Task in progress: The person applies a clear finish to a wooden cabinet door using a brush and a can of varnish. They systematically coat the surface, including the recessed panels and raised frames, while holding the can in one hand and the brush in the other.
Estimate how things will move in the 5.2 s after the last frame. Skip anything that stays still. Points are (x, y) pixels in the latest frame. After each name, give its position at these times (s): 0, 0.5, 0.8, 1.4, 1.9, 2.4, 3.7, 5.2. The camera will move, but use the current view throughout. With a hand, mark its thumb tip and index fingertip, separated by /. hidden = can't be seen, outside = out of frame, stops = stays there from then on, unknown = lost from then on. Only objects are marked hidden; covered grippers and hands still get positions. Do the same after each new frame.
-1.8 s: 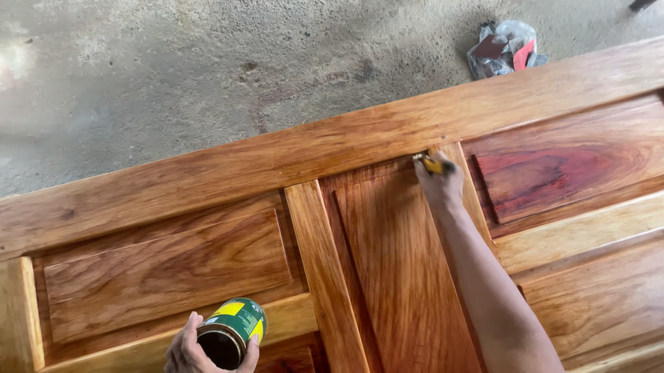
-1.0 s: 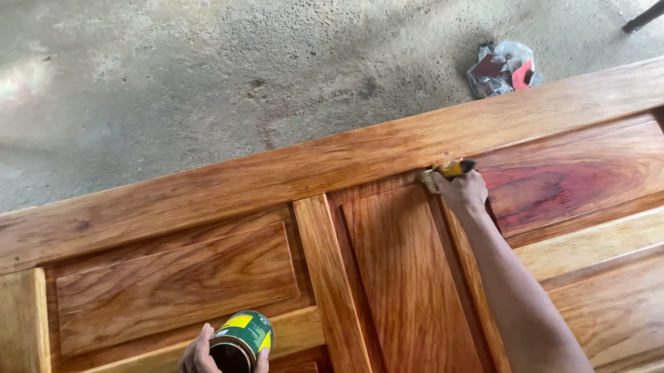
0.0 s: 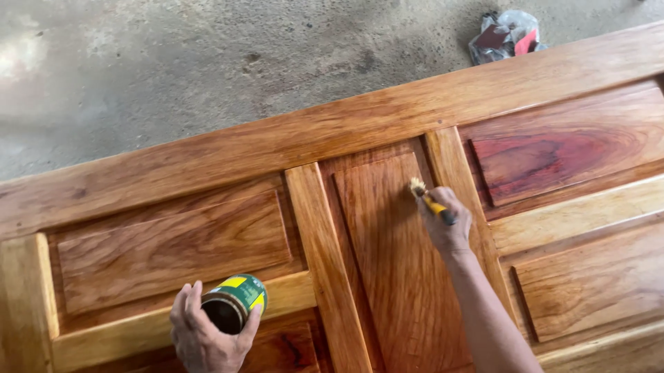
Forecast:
green and yellow varnish can: (234, 303) (220, 322) (206, 341) (214, 339) (229, 337) (236, 323) (191, 348) (159, 331)
yellow-handled paintbrush: (433, 203) (422, 288) (351, 283) (252, 311) (282, 355) (295, 306) (374, 326) (353, 227)
left hand: (256, 303)/(196, 282) (252, 324)/(192, 294) (194, 334)/(176, 291) (246, 358)/(167, 330) (263, 354)/(215, 313) (266, 340)/(230, 299) (222, 355)/(147, 338) (194, 326)/(107, 320)
right hand: (422, 197)/(433, 198) (400, 286)/(407, 291) (324, 281)/(325, 277) (250, 324)/(247, 306) (289, 361)/(264, 337) (278, 312)/(295, 311) (345, 327)/(349, 324) (338, 233)/(346, 235)

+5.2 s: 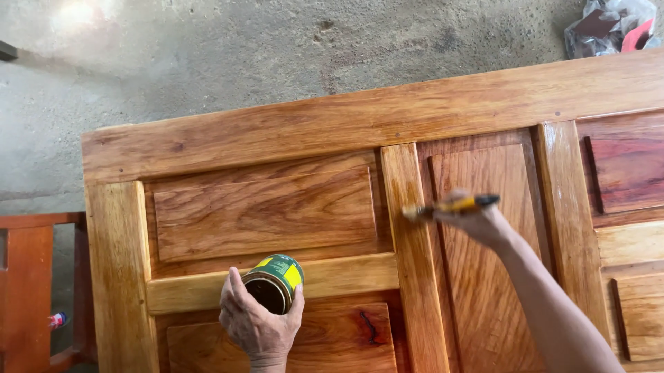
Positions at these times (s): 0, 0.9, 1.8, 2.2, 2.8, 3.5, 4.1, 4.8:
yellow-handled paintbrush: (450, 207) (426, 160) (433, 145) (448, 227) (433, 246) (448, 357) (439, 317) (430, 308)
right hand: (434, 212)/(440, 215) (415, 171)/(418, 169) (423, 151)/(425, 143) (434, 237)/(433, 232) (424, 249)/(427, 249) (442, 349)/(433, 336) (435, 319)/(427, 307) (426, 303)/(420, 296)

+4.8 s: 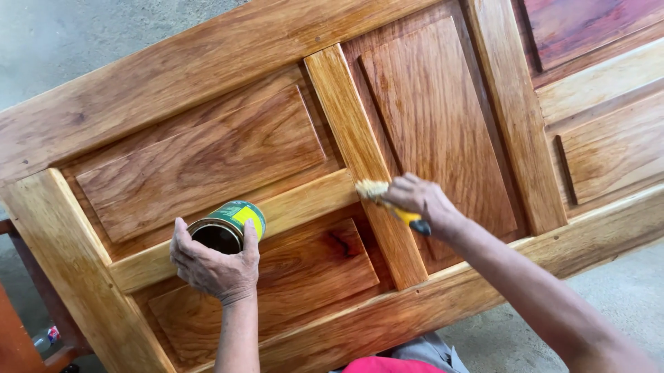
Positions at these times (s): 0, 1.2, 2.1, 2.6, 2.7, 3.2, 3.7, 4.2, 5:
green and yellow varnish can: (226, 230) (224, 230) (99, 314) (54, 358) (57, 357) (61, 344) outside (34, 371) (37, 371)
yellow-handled paintbrush: (394, 205) (415, 236) (351, 209) (212, 261) (219, 256) (265, 251) (283, 247) (116, 294) (115, 278)
left hand: (250, 219)/(175, 219) (257, 223)/(176, 216) (133, 312)/(19, 325) (77, 349)/outside (79, 348)/outside (87, 332)/outside (60, 365)/outside (62, 356)/outside (68, 357)/outside
right hand: (389, 202)/(383, 197) (404, 235)/(396, 237) (335, 209)/(340, 209) (207, 256)/(214, 253) (204, 259)/(212, 254) (250, 243)/(261, 249) (267, 243)/(274, 246) (109, 293)/(121, 289) (131, 280)/(102, 271)

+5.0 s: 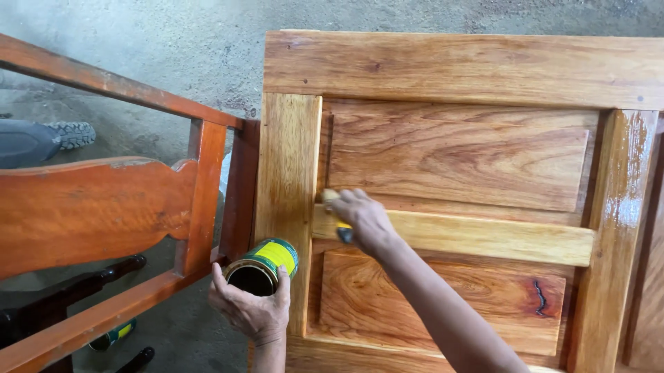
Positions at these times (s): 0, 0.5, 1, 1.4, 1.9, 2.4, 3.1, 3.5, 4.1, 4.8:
yellow-handled paintbrush: (338, 216) (515, 218) (403, 166) (432, 175) (486, 161) (402, 145) (363, 127) (417, 127) (500, 132) (542, 158)
right hand: (348, 223)/(334, 204) (492, 210)/(501, 213) (390, 165)/(396, 171) (422, 168)/(428, 175) (465, 157)/(469, 163) (385, 142)/(392, 148) (347, 125)/(354, 130) (401, 121)/(406, 124) (478, 128)/(484, 133) (528, 154)/(531, 156)

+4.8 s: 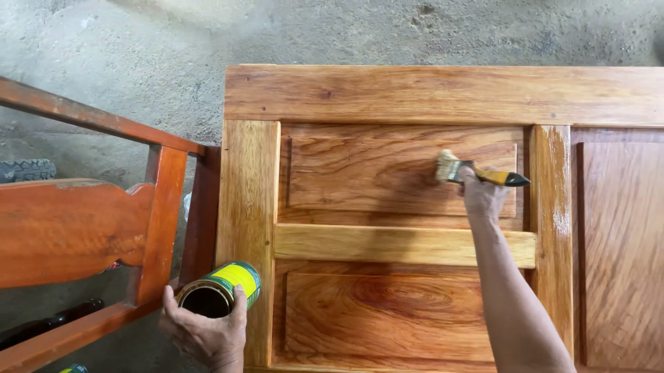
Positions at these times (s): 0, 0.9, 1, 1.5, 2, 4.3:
yellow-handled paintbrush: (480, 174) (468, 199) (427, 202) (492, 213) (438, 209) (459, 144)
right hand: (468, 170)/(471, 172) (458, 192)/(459, 200) (415, 194)/(423, 205) (480, 211)/(481, 213) (421, 206)/(429, 214) (453, 143)/(460, 147)

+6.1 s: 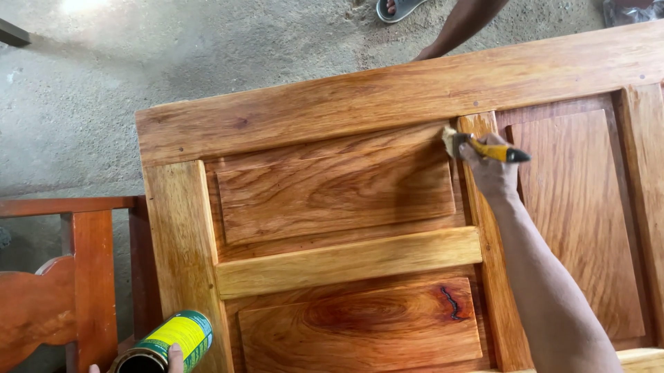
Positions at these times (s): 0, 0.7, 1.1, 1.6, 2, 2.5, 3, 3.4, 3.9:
green and yellow varnish can: hidden hidden hidden (163, 344) (163, 341) (160, 345) (148, 351) (143, 352) (127, 362)
yellow-handled paintbrush: (485, 149) (455, 226) (361, 243) (431, 238) (377, 234) (303, 251) (325, 240) (231, 236) (224, 227)
right hand: (465, 145)/(476, 152) (439, 222)/(446, 224) (357, 250)/(354, 241) (426, 242)/(423, 224) (367, 241)/(372, 234) (300, 256)/(293, 243) (312, 250)/(322, 241) (217, 249)/(224, 244) (210, 233)/(223, 233)

